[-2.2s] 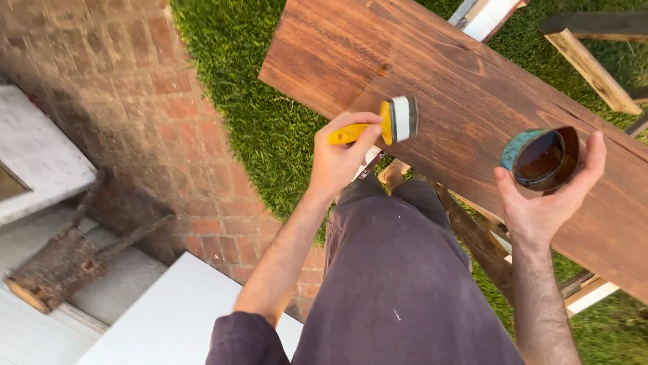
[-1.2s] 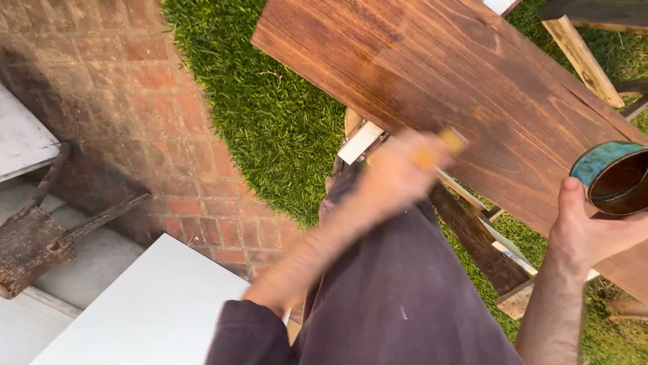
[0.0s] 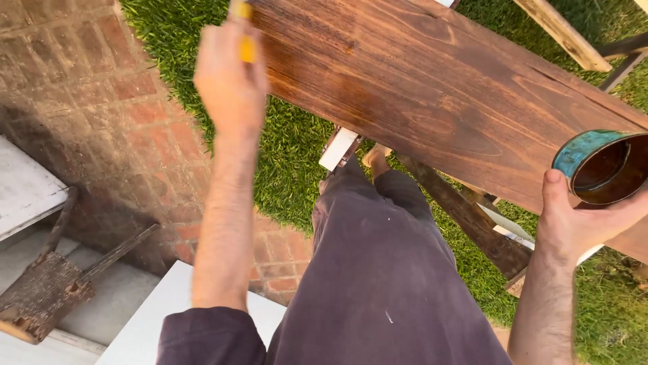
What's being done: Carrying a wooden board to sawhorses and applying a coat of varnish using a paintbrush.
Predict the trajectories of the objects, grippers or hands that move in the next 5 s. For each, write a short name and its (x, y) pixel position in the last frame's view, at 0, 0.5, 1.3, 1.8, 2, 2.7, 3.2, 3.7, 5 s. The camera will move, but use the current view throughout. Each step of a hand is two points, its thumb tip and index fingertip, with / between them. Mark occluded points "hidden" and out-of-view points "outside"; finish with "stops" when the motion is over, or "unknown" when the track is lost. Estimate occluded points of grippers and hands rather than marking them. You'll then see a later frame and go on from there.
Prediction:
yellow-handled paintbrush: (245, 28) (416, 149) (345, 134) (401, 165) (441, 199) (396, 171) (418, 194) (515, 254) (346, 112)
teal varnish tin can: (603, 167) (608, 165) (596, 157) (617, 170) (608, 166) (615, 188) (567, 183) (539, 188) (575, 183)
left hand: (265, 38)/(258, 34) (414, 152)/(414, 145) (344, 148)/(343, 144) (395, 170)/(396, 174) (435, 195)/(433, 199) (392, 186)/(390, 179) (403, 211)/(397, 202) (499, 289)/(495, 269) (347, 111)/(345, 107)
right hand: (552, 172)/outside (565, 171)/outside (554, 169)/(647, 164) (568, 178)/outside (565, 176)/outside (566, 196)/outside (522, 196)/(622, 163) (496, 202)/(589, 159) (529, 190)/(632, 165)

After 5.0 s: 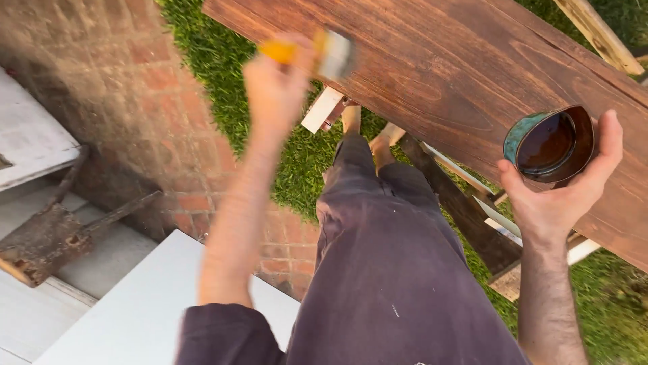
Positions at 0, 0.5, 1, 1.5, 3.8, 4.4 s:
yellow-handled paintbrush: (314, 53) (418, 150) outside outside outside outside
teal varnish tin can: (550, 146) (548, 122) (527, 103) (567, 112) (572, 87) (603, 98)
left hand: (313, 49)/(315, 49) (411, 159)/(421, 146) outside outside outside outside/(513, 7)
right hand: (503, 156)/(612, 121) (500, 136)/(606, 104) (476, 117)/(589, 76) (516, 123)/(632, 110) (533, 96)/(630, 66) (543, 106)/outside

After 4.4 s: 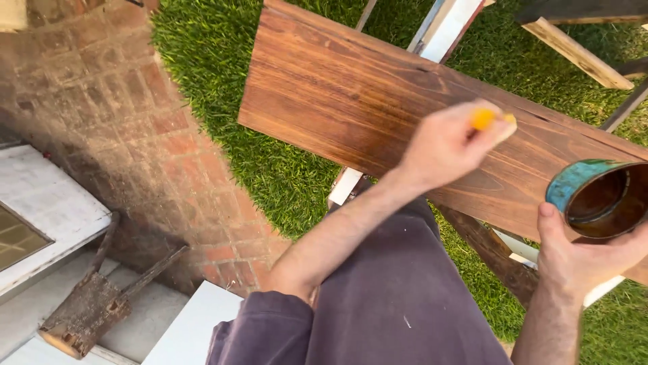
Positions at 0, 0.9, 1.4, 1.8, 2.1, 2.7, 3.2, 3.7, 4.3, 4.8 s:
yellow-handled paintbrush: (491, 120) (614, 257) (589, 257) (527, 199) (509, 156) (475, 116) (457, 104) (494, 121) (308, 32) (373, 92)
teal varnish tin can: (599, 199) (574, 224) (598, 232) (612, 228) outside outside outside (645, 245) (565, 217) (599, 242)
left hand: (511, 128)/(510, 130) (620, 253)/(622, 252) (591, 247)/(581, 243) (491, 172)/(507, 186) (490, 139)/(490, 147) (476, 121)/(476, 112) (478, 105)/(465, 92) (505, 132)/(507, 138) (317, 47)/(315, 29) (375, 96)/(373, 79)
right hand: (549, 200)/outside (517, 226)/(631, 198) (543, 236)/outside (557, 230)/outside (589, 241)/outside outside outside (583, 250)/outside (512, 223)/(645, 199) (538, 247)/outside

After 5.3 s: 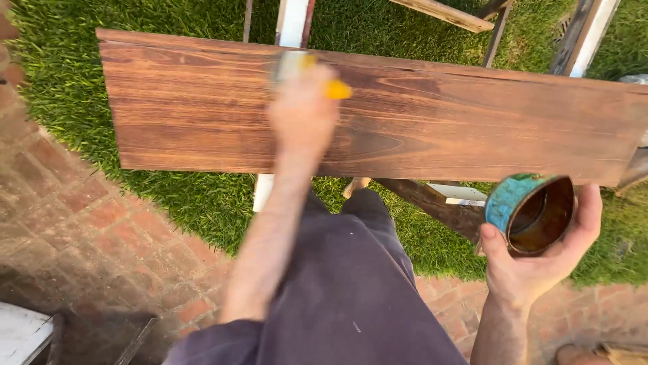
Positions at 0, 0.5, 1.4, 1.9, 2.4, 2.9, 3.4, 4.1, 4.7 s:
yellow-handled paintbrush: (309, 73) (362, 106) (213, 203) (424, 251) (596, 321) (638, 300) (601, 278) (540, 208) (476, 181)
teal varnish tin can: (531, 213) outside (588, 273) (525, 258) (535, 257) (566, 257) (606, 256) (604, 205) (647, 209)
left hand: (324, 91)/(325, 81) (373, 97)/(362, 92) (221, 199)/(219, 200) (423, 244)/(424, 243) (606, 323)/(600, 321) (646, 294)/(642, 296) (600, 269)/(589, 269) (505, 213)/(518, 209) (473, 181)/(467, 178)
right hand: (488, 228)/(592, 193) (603, 256)/outside (549, 281)/(640, 254) (489, 265)/(570, 238) (505, 267)/(576, 230) (534, 266)/(611, 234) (564, 268)/outside (564, 219)/outside (614, 218)/outside

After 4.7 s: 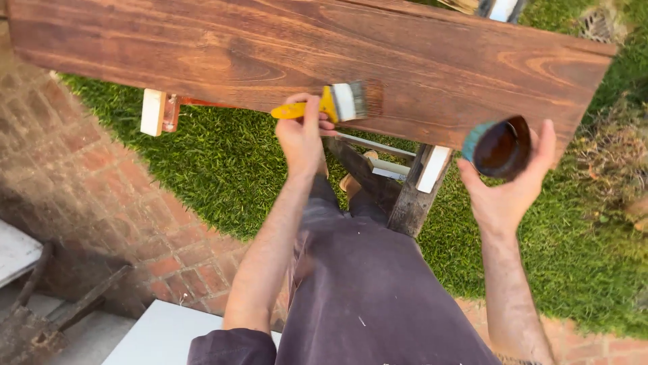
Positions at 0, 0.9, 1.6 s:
yellow-handled paintbrush: (324, 104) (288, 98) (297, 113)
teal varnish tin can: (498, 147) (506, 169) (414, 161)
left hand: (317, 101)/(317, 101) (293, 99)/(295, 87) (304, 115)/(307, 120)
right hand: (463, 157)/(548, 127) (470, 179)/(550, 154) (395, 162)/(443, 150)

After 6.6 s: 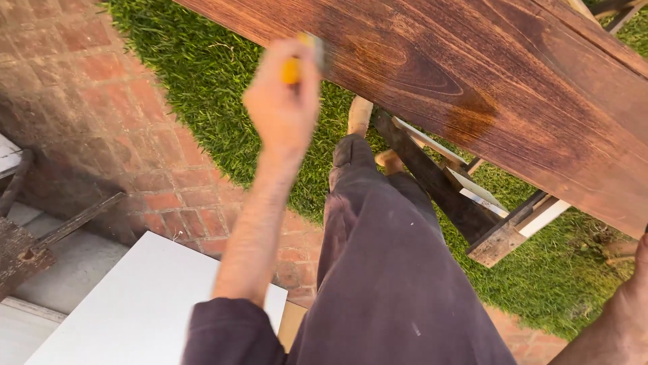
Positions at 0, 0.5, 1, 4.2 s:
yellow-handled paintbrush: (302, 59) (478, 162) (296, 48) outside
left hand: (320, 58)/(324, 60) (494, 171)/(495, 173) (298, 45)/(300, 48) (239, 19)/(241, 8)

